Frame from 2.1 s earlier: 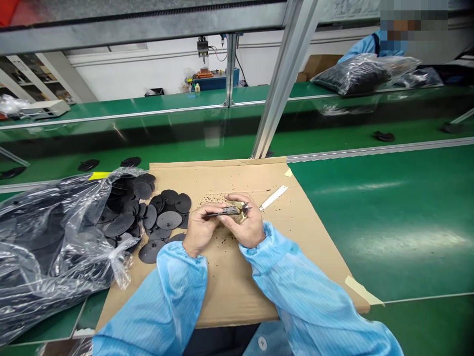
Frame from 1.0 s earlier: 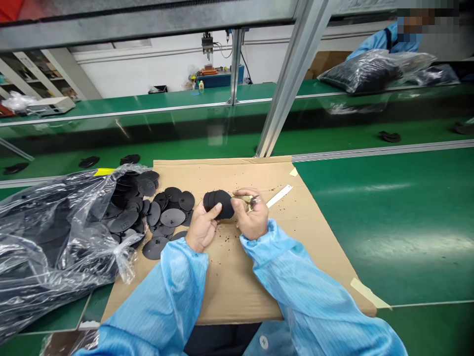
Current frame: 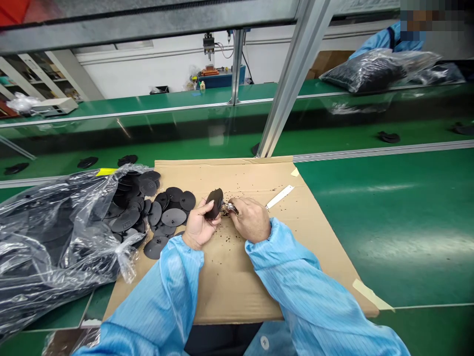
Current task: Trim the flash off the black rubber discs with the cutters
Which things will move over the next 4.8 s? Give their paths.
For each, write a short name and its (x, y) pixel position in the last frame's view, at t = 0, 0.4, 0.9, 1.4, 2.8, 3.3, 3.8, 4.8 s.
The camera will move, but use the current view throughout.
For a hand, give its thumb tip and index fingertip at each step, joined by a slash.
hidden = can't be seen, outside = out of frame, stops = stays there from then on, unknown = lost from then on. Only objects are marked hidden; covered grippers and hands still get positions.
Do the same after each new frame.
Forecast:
cutters with cream handles: (232, 207) (232, 208) (234, 208) (243, 209) (251, 204) (244, 208) (226, 213) (230, 215)
stack of black rubber discs: (214, 204) (215, 204) (214, 203) (218, 204) (220, 206) (208, 200) (202, 207) (210, 210)
left hand: (215, 203)/(213, 197) (216, 203)/(212, 199) (217, 201)/(212, 194) (219, 202)/(217, 196) (225, 207)/(222, 203) (206, 193)/(203, 191) (206, 199)/(206, 195) (213, 198)/(212, 196)
right hand: (233, 210)/(229, 206) (233, 209)/(230, 208) (234, 210)/(233, 212) (228, 208)/(226, 207) (234, 196)/(234, 196) (224, 210)/(235, 191) (222, 216)/(217, 200) (230, 219)/(218, 212)

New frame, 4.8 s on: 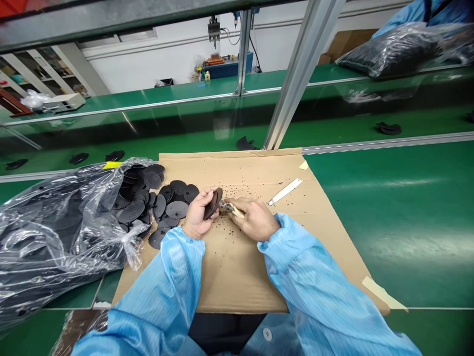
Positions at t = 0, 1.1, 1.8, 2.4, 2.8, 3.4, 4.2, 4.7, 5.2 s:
cutters with cream handles: (233, 209) (192, 187) (265, 202) (253, 190) (253, 190) (254, 189) (247, 189) (252, 189) (232, 198)
stack of black rubber discs: (213, 203) (245, 232) (228, 194) (214, 190) (193, 164) (159, 148) stops
stack of black rubber discs: (245, 143) (245, 143) (245, 143) (245, 143) (245, 143) (245, 143) (236, 139) (225, 165) (201, 196)
single black rubber disc: hidden (193, 196) (251, 184) (242, 183) (245, 183) (247, 183) (251, 181) (247, 182) (242, 183)
left hand: (217, 191)/(216, 190) (211, 235)/(235, 217) (218, 192)/(218, 187) (216, 194)/(211, 186) (199, 161)/(196, 158) (235, 144)/(222, 142) (235, 147)/(228, 140) (223, 169)/(221, 165) (208, 191)/(203, 194)
right hand: (234, 213)/(222, 206) (190, 190)/(184, 188) (248, 194)/(253, 185) (246, 188)/(245, 181) (249, 187)/(246, 179) (251, 189)/(248, 178) (249, 192)/(244, 180) (248, 187)/(245, 178) (232, 201)/(226, 192)

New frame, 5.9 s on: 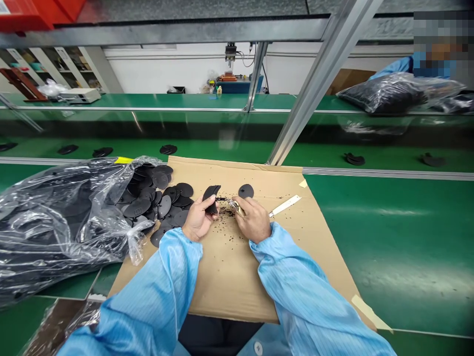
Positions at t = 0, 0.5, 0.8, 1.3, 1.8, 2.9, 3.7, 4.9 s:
cutters with cream handles: (237, 207) (237, 205) (236, 207) (226, 216) (225, 217) (227, 218) (243, 196) (254, 200)
stack of black rubber discs: (211, 199) (211, 195) (213, 197) (211, 206) (213, 208) (212, 208) (218, 195) (224, 202)
single black rubber disc: (246, 192) (246, 192) (246, 192) (246, 192) (246, 192) (246, 192) (242, 193) (233, 202)
left hand: (217, 196)/(211, 198) (216, 193)/(211, 194) (212, 191)/(210, 190) (214, 195)/(216, 195) (218, 195)/(219, 196) (217, 196)/(219, 198) (218, 196)/(212, 193) (231, 205)/(229, 199)
right hand: (239, 209)/(231, 199) (236, 210)/(229, 203) (235, 211)/(228, 202) (230, 220)/(221, 208) (229, 222)/(220, 209) (228, 221)/(218, 216) (242, 200)/(239, 191) (237, 203)/(240, 192)

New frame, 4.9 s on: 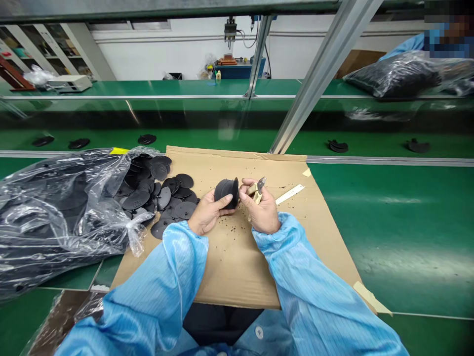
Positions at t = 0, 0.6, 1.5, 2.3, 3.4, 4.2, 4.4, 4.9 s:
cutters with cream handles: (257, 190) (253, 192) (250, 194) (244, 203) (251, 202) (279, 186) (277, 186) (271, 186)
stack of black rubber discs: (225, 193) (226, 194) (228, 197) (227, 197) (229, 203) (210, 150) (210, 135) (194, 142)
left hand: (233, 196)/(231, 190) (231, 196)/(229, 187) (232, 196)/(230, 189) (229, 193)/(229, 198) (223, 203)/(223, 203) (213, 150)/(207, 143) (222, 147)/(211, 128) (248, 204)/(244, 196)
right hand: (240, 193)/(242, 182) (240, 194)/(240, 187) (233, 198)/(238, 194) (237, 198)/(231, 197) (238, 197)/(237, 195) (272, 179)/(265, 180) (270, 179)/(263, 181) (262, 181)/(258, 182)

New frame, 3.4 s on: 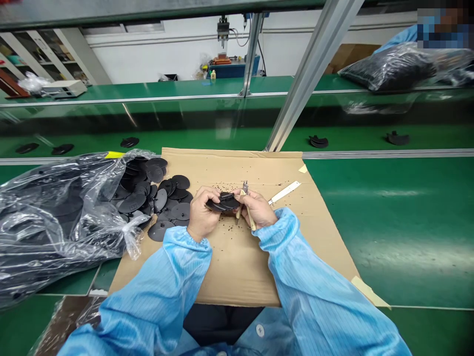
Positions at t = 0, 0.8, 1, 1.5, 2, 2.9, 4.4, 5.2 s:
cutters with cream handles: (246, 201) (274, 183) (273, 183) (266, 184) (248, 189) (245, 193) (240, 196) (240, 198)
stack of black rubber discs: (224, 203) (204, 150) (204, 135) (188, 143) stops
left hand: (219, 203)/(218, 203) (208, 150)/(201, 143) (217, 147)/(205, 128) (244, 203)/(240, 195) (238, 197)/(239, 197) (247, 201)/(240, 196) (248, 204)/(243, 200) (249, 207)/(242, 200)
right hand: (233, 196)/(233, 194) (266, 177)/(260, 178) (264, 177)/(259, 179) (257, 180)/(253, 181) (239, 186)/(238, 185) (237, 190)/(235, 192) (230, 194)/(229, 192) (230, 195)/(228, 193)

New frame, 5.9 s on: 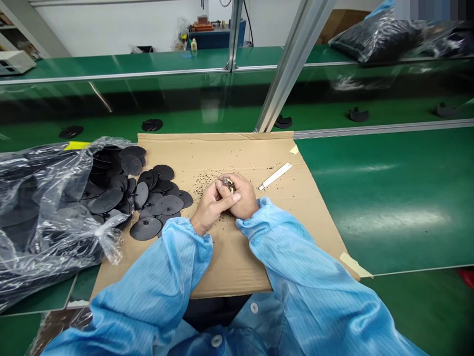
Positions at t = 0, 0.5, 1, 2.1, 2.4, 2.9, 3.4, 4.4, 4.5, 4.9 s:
left hand: (239, 195)/(232, 187) (231, 187)/(230, 181) (237, 192)/(236, 185) (237, 192)/(236, 180) (237, 192)/(236, 180) (237, 192)/(236, 180) (237, 192)/(236, 180) (234, 188)/(232, 185) (235, 189)/(232, 186) (234, 192)/(233, 184)

